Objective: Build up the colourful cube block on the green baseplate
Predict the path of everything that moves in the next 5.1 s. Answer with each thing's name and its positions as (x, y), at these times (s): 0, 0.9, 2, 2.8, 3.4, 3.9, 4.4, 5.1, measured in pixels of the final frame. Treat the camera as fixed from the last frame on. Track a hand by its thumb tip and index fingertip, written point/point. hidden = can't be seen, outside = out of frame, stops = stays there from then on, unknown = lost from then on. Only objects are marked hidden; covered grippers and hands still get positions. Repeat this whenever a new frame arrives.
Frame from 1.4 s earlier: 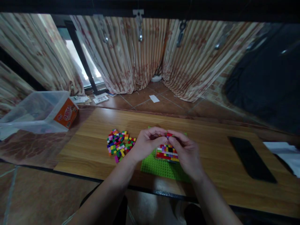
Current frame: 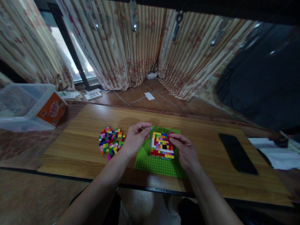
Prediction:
small lilac brick: (151, 128) (155, 132) (177, 135) (173, 138) (173, 140) (172, 139) (174, 137) (173, 140)
left hand: (153, 129)/(153, 127) (158, 133)/(158, 129) (157, 131)/(156, 129) (155, 132)/(155, 131) (160, 135)/(161, 132) (162, 136)/(163, 135) stops
right hand: (170, 138)/(172, 136) (169, 138)/(171, 130) (176, 139)/(176, 134) (172, 142)/(172, 137) (172, 141)/(172, 137) (172, 141)/(172, 137) (174, 134)/(172, 132) (171, 135)/(170, 134)

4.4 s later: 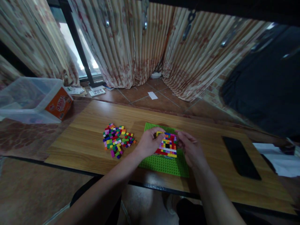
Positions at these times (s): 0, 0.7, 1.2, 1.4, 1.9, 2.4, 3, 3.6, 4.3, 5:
left hand: (165, 135)/(167, 135) (166, 136)/(167, 133) (129, 111)/(133, 114) (116, 109)/(119, 110) (115, 110)/(116, 112) (121, 113)/(122, 114) (121, 114)/(122, 115) (124, 116)/(125, 116) (132, 120)/(134, 128) (121, 118)/(122, 121)
right hand: (177, 134)/(175, 132) (174, 134)/(173, 134) (144, 151)/(140, 148) (120, 161)/(118, 155) (118, 156)/(117, 152) (126, 150)/(125, 145) (134, 143)/(131, 144) (131, 144)/(129, 139) (134, 137)/(132, 135) (126, 152)/(123, 148)

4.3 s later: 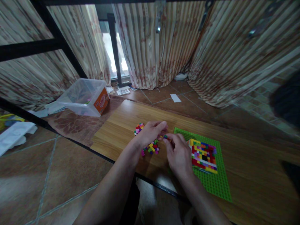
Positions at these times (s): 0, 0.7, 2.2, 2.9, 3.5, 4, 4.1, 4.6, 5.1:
small yellow brick: hidden hidden hidden (154, 143) (181, 136) (200, 136) (215, 135) (199, 145) (194, 146)
small yellow brick: hidden hidden hidden hidden (177, 132) (186, 133) (182, 128) (186, 132) (187, 134)
left hand: (169, 122)/(168, 131) (156, 118)/(156, 121) (155, 116)/(155, 122) (158, 116)/(156, 124) (182, 135)/(178, 137) (191, 133)/(184, 137) (187, 129)/(180, 133) (189, 132)/(183, 136) (194, 134)/(186, 137)
right hand: (167, 139)/(164, 137) (157, 153)/(153, 148) (149, 154)/(148, 146) (157, 146)/(156, 147) (182, 138)/(182, 135) (202, 137)/(197, 136) (217, 137)/(212, 136) (201, 145)/(198, 145) (196, 143)/(195, 144)

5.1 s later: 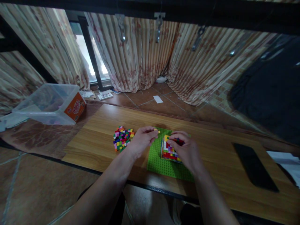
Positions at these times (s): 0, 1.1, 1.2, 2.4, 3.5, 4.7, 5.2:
small yellow brick: (159, 132) (172, 134) (173, 134) (161, 130) (171, 139) (176, 140) (169, 143)
left hand: (163, 132)/(159, 135) (175, 135)/(173, 136) (176, 135)/(173, 137) (165, 128)/(163, 132) (175, 136)/(171, 143) (160, 124)/(161, 131) (164, 127)/(165, 133)
right hand: (169, 140)/(168, 140) (174, 137)/(172, 138) (175, 138)/(173, 138) (170, 140)/(171, 140) (172, 142)/(169, 138) (179, 141)/(177, 141) (170, 144)/(170, 144)

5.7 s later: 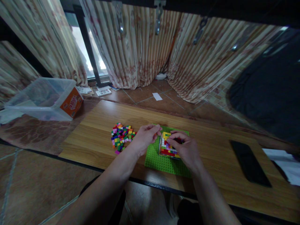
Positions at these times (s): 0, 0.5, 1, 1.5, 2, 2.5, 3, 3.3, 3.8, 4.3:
small orange brick: hidden (161, 133) (162, 132) (163, 134) (164, 135) (169, 136) (163, 139) (164, 138) hidden hidden
left hand: (163, 125)/(163, 131) (156, 127)/(161, 128) (162, 131)/(162, 129) (169, 132)/(166, 134) (167, 134)/(165, 130) (162, 133)/(162, 136) (162, 139)/(162, 144) (164, 138)/(163, 143) (163, 137)/(163, 142) (163, 134)/(160, 140)
right hand: (168, 138)/(168, 139) (167, 139)/(168, 140) (173, 135)/(171, 134) (163, 138)/(159, 134) (165, 138)/(162, 135) (170, 136)/(169, 135) (164, 139)/(164, 138) (165, 139)/(165, 138) (165, 136)/(165, 138) (165, 136)/(165, 137)

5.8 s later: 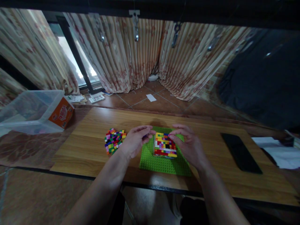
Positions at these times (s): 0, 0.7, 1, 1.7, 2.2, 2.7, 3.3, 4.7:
small dark green brick: hidden hidden hidden (155, 135) (159, 136) (162, 138) (162, 140) hidden
small purple brick: hidden (143, 137) (144, 138) (151, 140) (150, 140) (144, 138) stops
left hand: (151, 129)/(153, 129) (147, 132)/(151, 128) (148, 132)/(152, 129) (149, 123)/(159, 127) (149, 123)/(159, 128) (152, 130)/(153, 131) (152, 131)/(153, 131) (145, 122)/(154, 128)
right hand: (170, 136)/(169, 136) (162, 137)/(164, 137) (161, 139)/(164, 136) (159, 138)/(155, 133) (164, 135)/(162, 134) (166, 140)/(162, 141) (163, 141)/(162, 141) (166, 134)/(165, 131)

